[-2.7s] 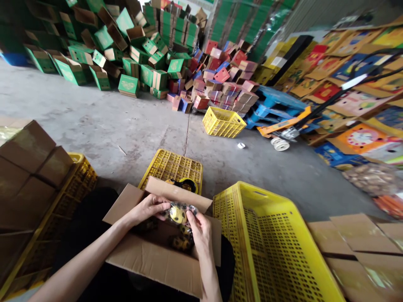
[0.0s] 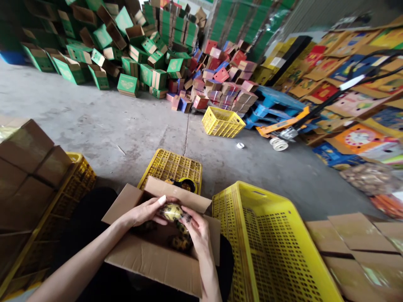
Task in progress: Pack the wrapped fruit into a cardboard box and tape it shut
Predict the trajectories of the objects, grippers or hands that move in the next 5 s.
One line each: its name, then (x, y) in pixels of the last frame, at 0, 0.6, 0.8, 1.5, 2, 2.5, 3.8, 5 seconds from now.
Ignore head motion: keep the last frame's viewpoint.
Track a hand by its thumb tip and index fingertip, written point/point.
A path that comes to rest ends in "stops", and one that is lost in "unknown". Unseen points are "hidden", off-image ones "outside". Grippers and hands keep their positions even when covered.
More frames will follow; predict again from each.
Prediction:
yellow fruit in spotted wrapper: (173, 212) (174, 213) (177, 214) (164, 227) (164, 227) (164, 227) hidden hidden
left hand: (168, 200)/(177, 201) (169, 221)/(174, 205) (169, 220)/(176, 207) (167, 198)/(170, 202) (155, 211)/(159, 213) (158, 198)/(158, 200) (156, 199)/(159, 199) (157, 212)/(161, 200)
right hand: (183, 215)/(181, 207) (180, 216)/(181, 202) (181, 216)/(186, 201) (176, 218)/(170, 210) (176, 217)/(169, 213) (172, 221)/(172, 203) (175, 207)/(172, 206) (177, 209)/(171, 201)

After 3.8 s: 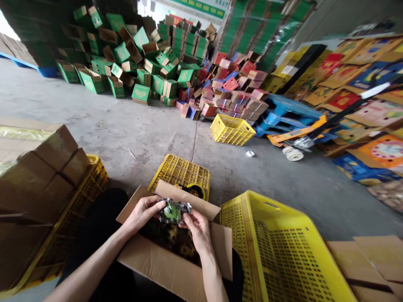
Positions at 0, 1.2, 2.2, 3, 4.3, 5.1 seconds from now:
left hand: (166, 203)/(168, 204) (167, 216)/(171, 204) (165, 206)/(165, 209) (166, 210)/(167, 201) (158, 199)/(164, 197) (168, 205)/(166, 208)
right hand: (184, 213)/(180, 212) (186, 215)/(180, 207) (182, 229)/(186, 199) (180, 222)/(179, 206) (169, 222)/(165, 224) (183, 217)/(179, 206)

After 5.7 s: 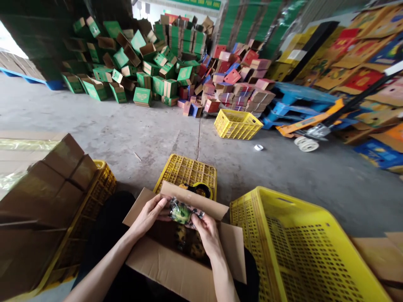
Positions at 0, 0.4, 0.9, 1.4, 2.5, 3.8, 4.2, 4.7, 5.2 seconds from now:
left hand: (168, 198)/(172, 201) (172, 205)/(170, 210) (173, 205)/(173, 207) (177, 222)/(178, 209) (173, 219)/(175, 207) (173, 220)/(176, 206) (171, 221)/(174, 207) (172, 220)/(175, 194) (171, 214)/(171, 208)
right hand: (192, 214)/(187, 210) (194, 211)/(189, 205) (194, 211)/(190, 206) (186, 222)/(184, 204) (190, 220)/(189, 204) (186, 225)/(187, 205) (201, 209)/(195, 204) (189, 218)/(187, 210) (188, 221)/(186, 210)

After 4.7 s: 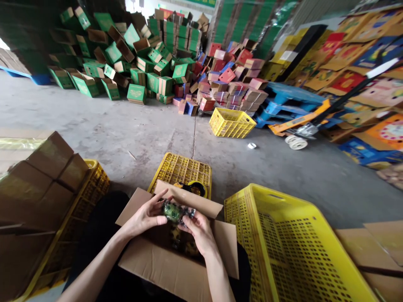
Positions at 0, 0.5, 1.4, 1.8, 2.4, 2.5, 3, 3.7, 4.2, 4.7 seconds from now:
left hand: (167, 219)/(170, 192) (165, 213)/(165, 206) (163, 211)/(162, 205) (164, 211)/(162, 207) (164, 211)/(162, 207) (165, 211)/(163, 207) (170, 218)/(169, 204) (168, 208)/(172, 204) (162, 209)/(172, 196) (168, 214)/(169, 203)
right hand: (184, 216)/(181, 208) (182, 219)/(181, 208) (180, 219)/(177, 217) (178, 220)/(179, 213) (192, 211)/(178, 209) (182, 220)/(176, 210) (176, 220)/(175, 214) (179, 221)/(181, 204) (181, 222)/(182, 206) (190, 217)/(190, 200)

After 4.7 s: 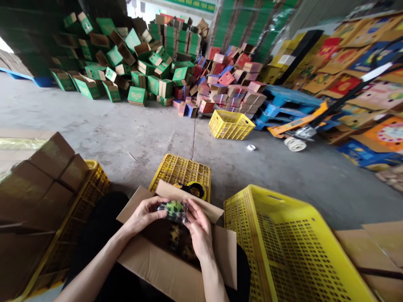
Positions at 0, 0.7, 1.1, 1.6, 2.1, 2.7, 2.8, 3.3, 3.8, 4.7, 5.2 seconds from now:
left hand: (167, 213)/(168, 202) (169, 216)/(172, 207) (169, 219)/(172, 203) (170, 219)/(173, 203) (169, 221)/(172, 206) (169, 212)/(171, 208) (170, 213)/(172, 207) (169, 210)/(173, 199) (168, 218)/(171, 205) stops
right hand: (188, 216)/(189, 200) (183, 218)/(184, 210) (178, 219)/(180, 205) (178, 221)/(179, 208) (181, 215)/(183, 204) (182, 216)/(180, 204) (181, 217)/(180, 204) (182, 221)/(180, 217) (183, 215)/(181, 207) (183, 217)/(184, 214) (186, 214)/(185, 214)

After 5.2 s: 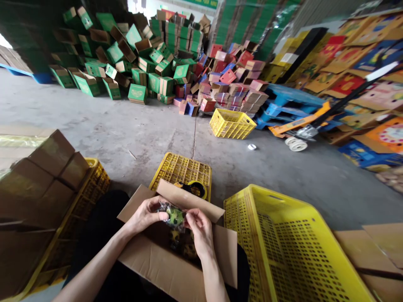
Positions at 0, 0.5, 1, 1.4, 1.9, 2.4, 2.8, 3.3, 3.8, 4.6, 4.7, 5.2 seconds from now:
light green fruit in spotted wrapper: (174, 216) (171, 220) (172, 212) (177, 211) (175, 211) (170, 219) (168, 222) hidden hidden hidden hidden hidden
green fruit in spotted wrapper: hidden hidden hidden hidden hidden hidden hidden (170, 211) (173, 210) (178, 211) (179, 210) (177, 208)
left hand: (169, 216)/(169, 205) (166, 205)/(165, 206) (166, 201)/(169, 199) (172, 215)/(174, 208) (170, 209)/(171, 206) (150, 190)/(162, 185) (152, 190)/(165, 190) (154, 191)/(165, 188) (168, 203)/(169, 204) (171, 207)/(177, 199) (170, 203)/(177, 200) (169, 206)/(174, 198)
right hand: (187, 213)/(186, 213) (182, 217)/(178, 210) (179, 221)/(179, 207) (186, 214)/(182, 211) (187, 212)/(183, 214) (175, 220)/(176, 216) (175, 219)/(169, 210) (178, 212)/(177, 209) (187, 212)/(187, 203) (190, 211)/(188, 206) (191, 212)/(187, 207) (194, 214)/(190, 206)

